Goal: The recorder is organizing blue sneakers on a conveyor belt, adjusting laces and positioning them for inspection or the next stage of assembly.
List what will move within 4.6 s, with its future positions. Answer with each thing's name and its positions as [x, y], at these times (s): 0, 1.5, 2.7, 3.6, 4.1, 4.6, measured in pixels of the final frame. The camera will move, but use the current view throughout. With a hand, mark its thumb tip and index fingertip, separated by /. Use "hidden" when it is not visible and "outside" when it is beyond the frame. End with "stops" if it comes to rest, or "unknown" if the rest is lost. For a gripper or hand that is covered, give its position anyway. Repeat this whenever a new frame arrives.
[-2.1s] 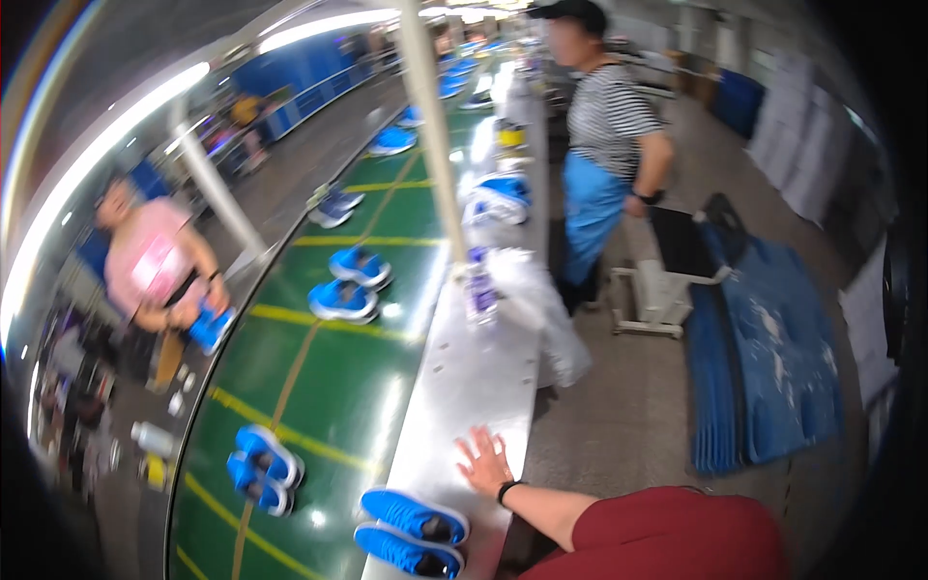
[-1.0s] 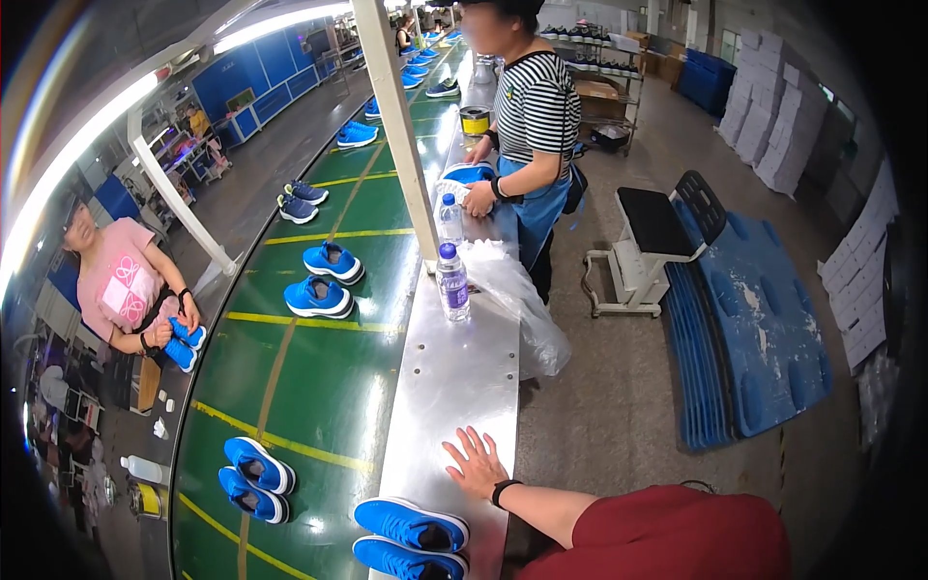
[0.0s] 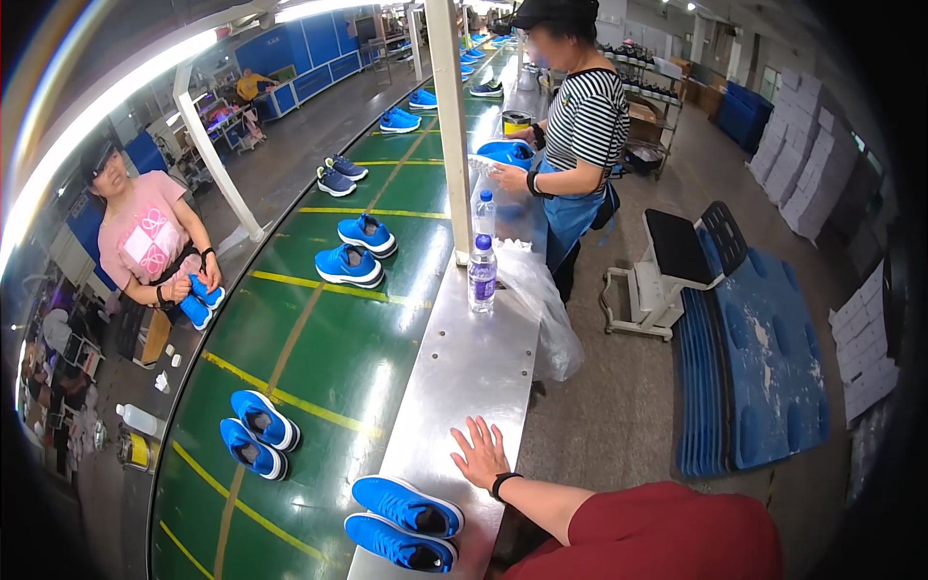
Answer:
right hand: [454, 455]/[454, 431] [460, 453]/[460, 429] [458, 457]/[459, 432] [451, 528]/[432, 509] [440, 571]/[407, 546] [452, 568]/[437, 548]

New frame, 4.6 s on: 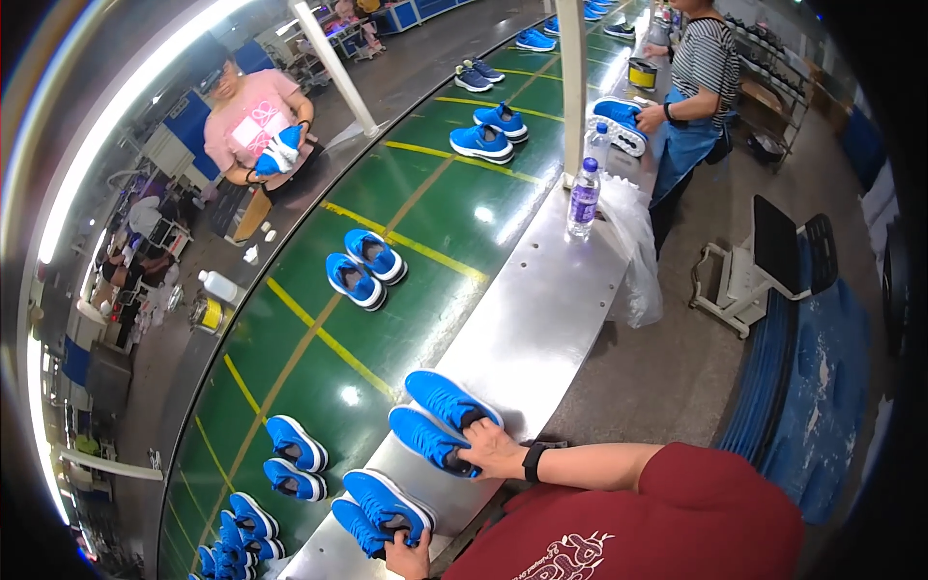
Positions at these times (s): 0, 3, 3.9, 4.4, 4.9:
pair of blue sneakers: [444, 422] [490, 336] stops
pair of blue sneakers: [381, 513] [447, 411] stops
pair of blue sneakers: [365, 268] [365, 268] [315, 482] [295, 579] [312, 579]
blue sneaker, right foot: [296, 442] [296, 442] [296, 442] [296, 442] [267, 496]
blue sneaker, left foot: [294, 478] [294, 478] [294, 478] [294, 478] [264, 521]
left hand: [428, 523]/[405, 528] outside [358, 499]/[343, 498] outside [302, 511]/[288, 507]
right hand: [473, 477]/[467, 452] [522, 382]/[507, 361] [421, 431]/[420, 426] [393, 413]/[396, 406] [317, 415]/[319, 388]

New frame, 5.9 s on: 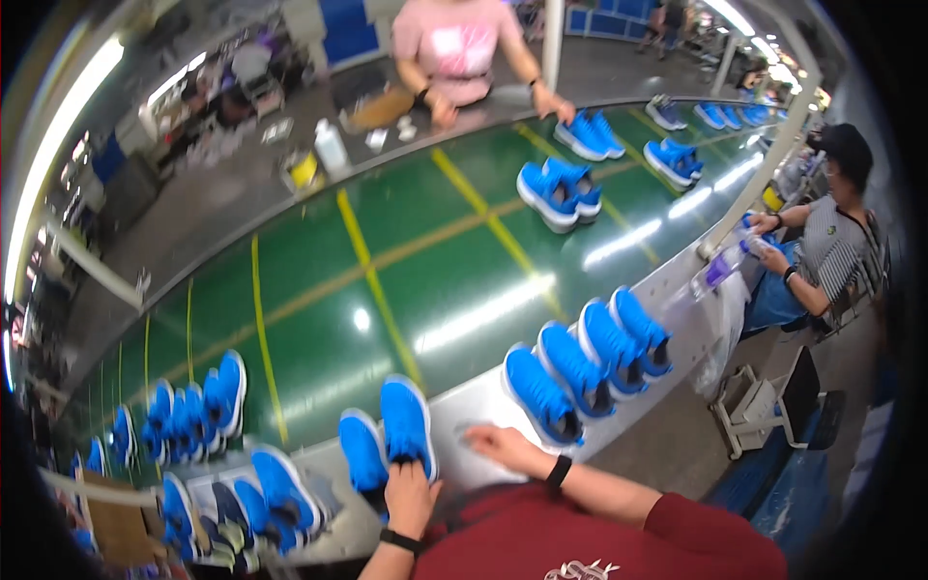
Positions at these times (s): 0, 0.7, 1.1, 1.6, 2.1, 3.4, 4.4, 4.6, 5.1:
blue sneaker, right foot: [407, 425] [428, 417] [427, 426] [429, 426] [433, 423] [441, 431] [437, 427] [442, 426] [444, 429]
left hand: [438, 486]/[419, 469] [473, 465]/[463, 460] [481, 466]/[474, 467] [486, 465]/[474, 460] [483, 467]/[473, 464] [435, 444]/[427, 433] [444, 462]/[451, 447] [445, 459]/[447, 443] [444, 456]/[435, 433]
right hand: [474, 446]/[468, 434] [459, 442]/[445, 418] [464, 446]/[447, 428] [457, 441]/[452, 427] [460, 436]/[450, 425] [474, 452]/[465, 410] [476, 454]/[466, 418] [477, 451]/[473, 414] [477, 453]/[474, 415]

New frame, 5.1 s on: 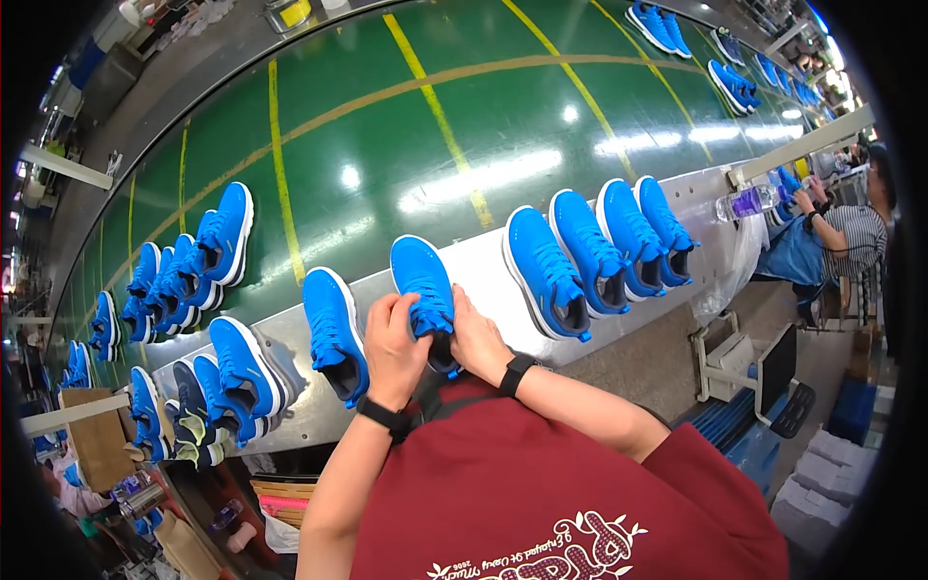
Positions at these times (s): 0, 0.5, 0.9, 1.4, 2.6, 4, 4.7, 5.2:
blue sneaker, right foot: [425, 297] [436, 294] [437, 296] [420, 303] [420, 303] [420, 303] [425, 229] [414, 74]
blue sneaker, left foot: [335, 333] [335, 325] [358, 317] [361, 326] [349, 322] [328, 342] [375, 225] [372, 62]
left hand: [421, 331]/[413, 301] [380, 395]/[375, 367] [406, 376]/[413, 353] [346, 350]/[338, 332] [387, 382]/[370, 329] [405, 403]/[400, 371] [422, 287]/[398, 262] [393, 123]/[382, 89]
right hand: [458, 330]/[460, 285] [465, 326]/[463, 279] [464, 323]/[462, 276] [401, 390]/[398, 370] [389, 386]/[385, 376] [457, 293]/[453, 271] [570, 270]/[574, 250] [545, 257]/[549, 231]

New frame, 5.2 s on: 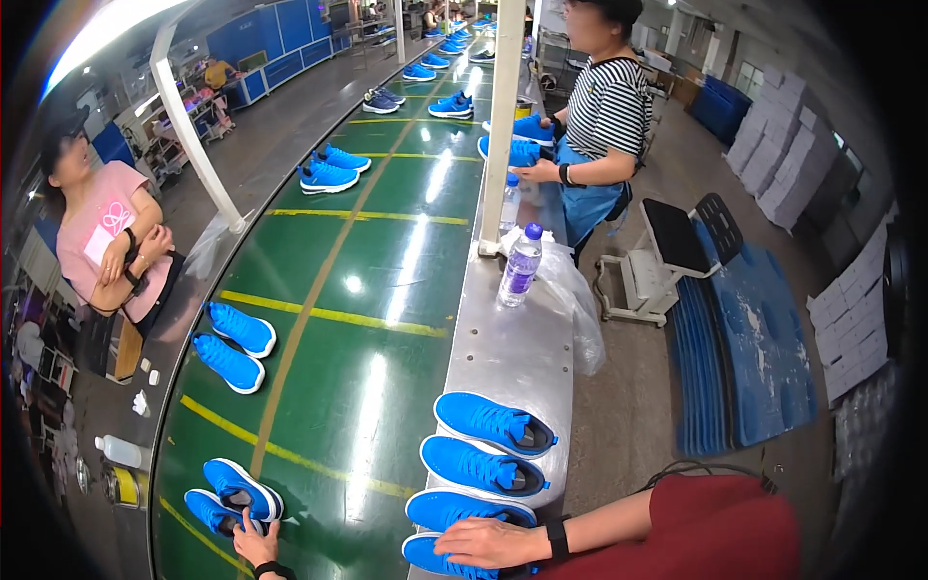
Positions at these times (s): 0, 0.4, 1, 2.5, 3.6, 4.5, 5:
blue sneaker, left foot: [218, 515] [234, 527] [234, 527] [234, 527] [234, 527] hidden hidden
left hand: [278, 532]/[243, 516] outside outside outside outside outside outside
right hand: [451, 565]/[432, 549] [418, 533]/[403, 529] outside outside outside outside outside

